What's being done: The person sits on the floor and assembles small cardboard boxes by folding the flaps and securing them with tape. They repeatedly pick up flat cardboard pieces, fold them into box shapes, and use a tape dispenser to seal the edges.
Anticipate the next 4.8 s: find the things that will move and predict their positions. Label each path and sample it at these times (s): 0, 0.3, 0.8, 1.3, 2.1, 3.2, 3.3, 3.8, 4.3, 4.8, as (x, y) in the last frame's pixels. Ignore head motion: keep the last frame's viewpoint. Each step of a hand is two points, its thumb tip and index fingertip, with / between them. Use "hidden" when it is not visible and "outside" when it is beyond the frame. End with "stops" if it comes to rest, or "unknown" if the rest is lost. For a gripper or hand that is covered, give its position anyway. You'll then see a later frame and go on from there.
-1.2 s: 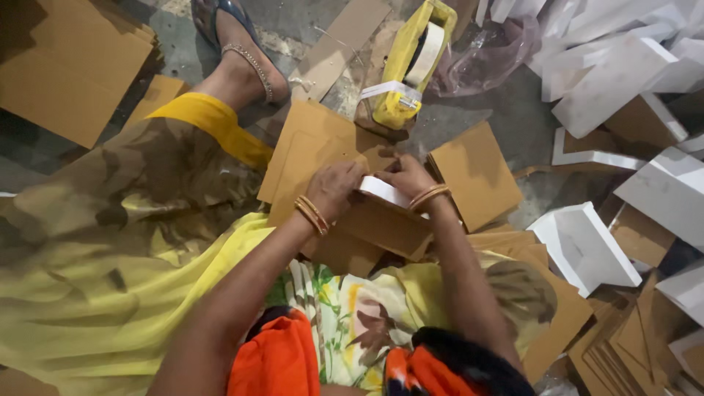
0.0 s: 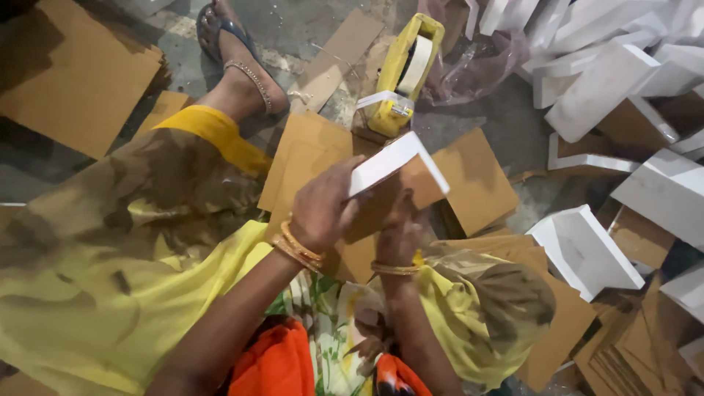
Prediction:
white and brown folded cardboard box: (391, 185) (335, 187) (340, 188) (342, 182) (342, 182) (341, 184) (339, 186) (343, 196) (345, 193) (370, 198)
left hand: (360, 198)/(359, 154) (358, 175)/(350, 155) (352, 174)/(355, 156) (353, 173)/(361, 154) (354, 173)/(362, 155) (350, 177)/(362, 158) (349, 179)/(365, 158) (351, 189)/(367, 175) (354, 185)/(368, 166) (328, 173)/(337, 155)
right hand: (403, 202)/(401, 190) (393, 202)/(419, 188) (409, 114)/(405, 115) (381, 190)/(380, 188) (383, 196)/(385, 196) (387, 144)/(411, 113) (385, 155)/(405, 129) (387, 180)/(388, 161) (392, 199)/(398, 178) (438, 187)/(430, 170)

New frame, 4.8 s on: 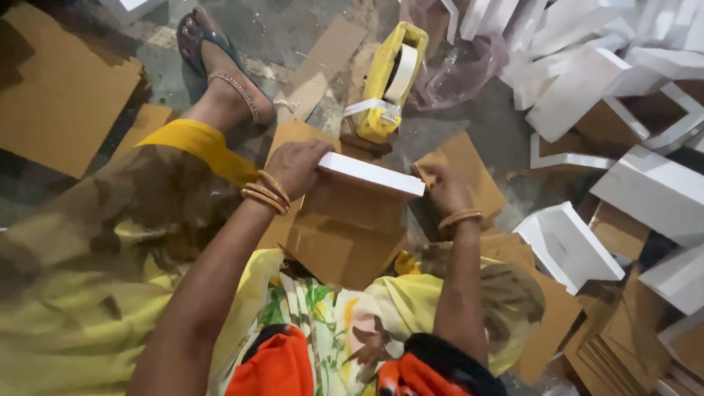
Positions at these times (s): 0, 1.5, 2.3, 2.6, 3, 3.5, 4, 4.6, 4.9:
white and brown folded cardboard box: (365, 194) (399, 194) (393, 203) (389, 215) (392, 218) (397, 209) stops
left hand: (323, 170)/(331, 153) (360, 171)/(367, 148) (352, 171)/(360, 162) (351, 199)/(352, 177) (359, 198)/(358, 178) (370, 190)/(383, 154) (370, 190)/(379, 156) (388, 194)/(390, 170) (384, 195)/(384, 170)
right hand: (432, 182)/(424, 166) (364, 194)/(360, 191) (375, 148)/(397, 114) (375, 171)/(376, 153) (387, 181)/(385, 172) (401, 208)/(407, 182) stops

